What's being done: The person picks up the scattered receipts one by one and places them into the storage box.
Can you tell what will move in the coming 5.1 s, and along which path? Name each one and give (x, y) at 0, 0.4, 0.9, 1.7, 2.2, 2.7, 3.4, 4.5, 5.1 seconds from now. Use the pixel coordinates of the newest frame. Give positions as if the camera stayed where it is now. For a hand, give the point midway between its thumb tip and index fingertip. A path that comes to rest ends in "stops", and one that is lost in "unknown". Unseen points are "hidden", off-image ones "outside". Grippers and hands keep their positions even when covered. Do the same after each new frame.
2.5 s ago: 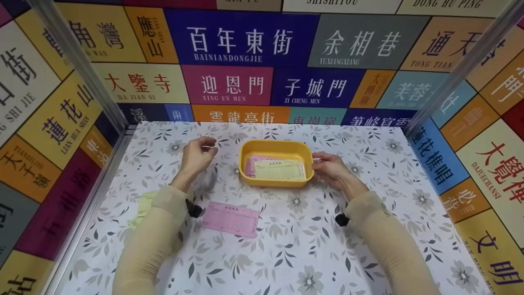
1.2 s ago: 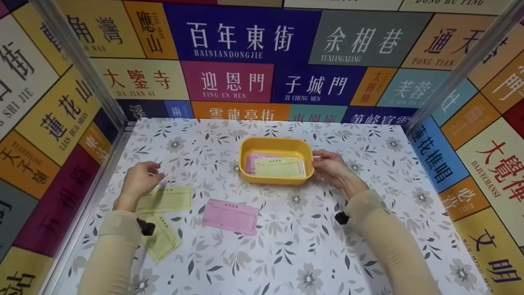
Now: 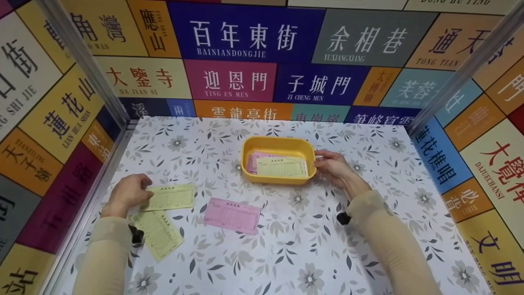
yellow paper receipt: (168, 197) (168, 197) (168, 196) (167, 197) (167, 196) (165, 192) (175, 178) (203, 162) (235, 155)
left hand: (158, 184) (156, 183) (154, 189) (155, 189) (156, 187) (156, 176) (163, 166) (188, 152) (220, 145)

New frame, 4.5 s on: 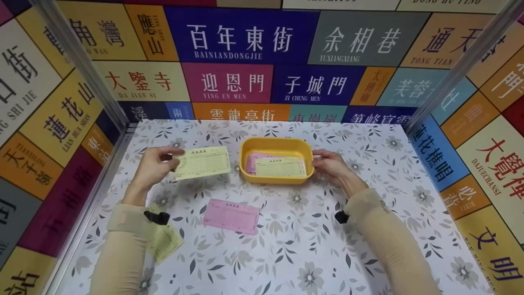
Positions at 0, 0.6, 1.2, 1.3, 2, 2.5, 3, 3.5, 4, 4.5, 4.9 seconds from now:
yellow paper receipt: (201, 163) (234, 155) (257, 155) (260, 156) (276, 165) stops
left hand: (186, 154) (218, 146) (245, 144) (249, 144) (265, 153) (266, 152) (263, 147) (248, 153) (232, 161) (224, 174) (216, 181)

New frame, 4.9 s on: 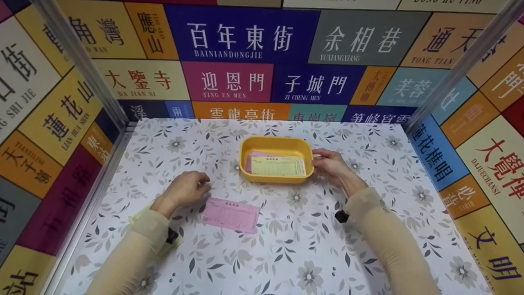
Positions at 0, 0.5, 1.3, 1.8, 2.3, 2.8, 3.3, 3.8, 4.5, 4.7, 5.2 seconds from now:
pink paper receipt: (231, 216) (231, 216) (233, 216) (231, 221) (232, 209) (246, 182) (260, 161) (270, 157) (279, 163) stops
left hand: (216, 180) (220, 194) (220, 200) (221, 199) (223, 188) (230, 168) (243, 153) (257, 147) (270, 150) (269, 150) (263, 146)

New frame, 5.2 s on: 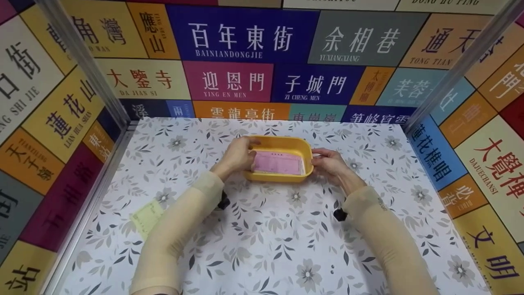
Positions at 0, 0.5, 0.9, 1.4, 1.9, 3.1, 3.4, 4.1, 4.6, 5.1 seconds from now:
yellow paper receipt: (148, 220) (148, 220) (148, 220) (148, 220) (148, 220) (148, 220) (155, 226) (159, 217) (158, 211) (160, 206)
left hand: (262, 145) (246, 144) (229, 149) (214, 154) (193, 167) (161, 203) (159, 205) (160, 199) (158, 190) (159, 189)

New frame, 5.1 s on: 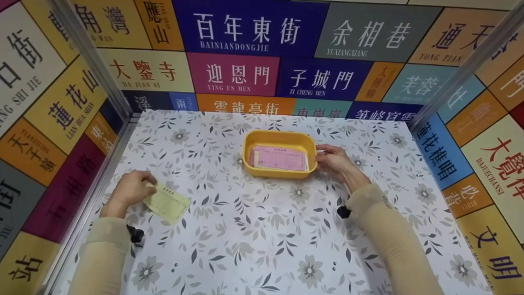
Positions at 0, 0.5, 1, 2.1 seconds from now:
yellow paper receipt: (166, 202) (178, 181) (192, 165) (255, 134)
left hand: (162, 182) (169, 167) (184, 152) (243, 128)

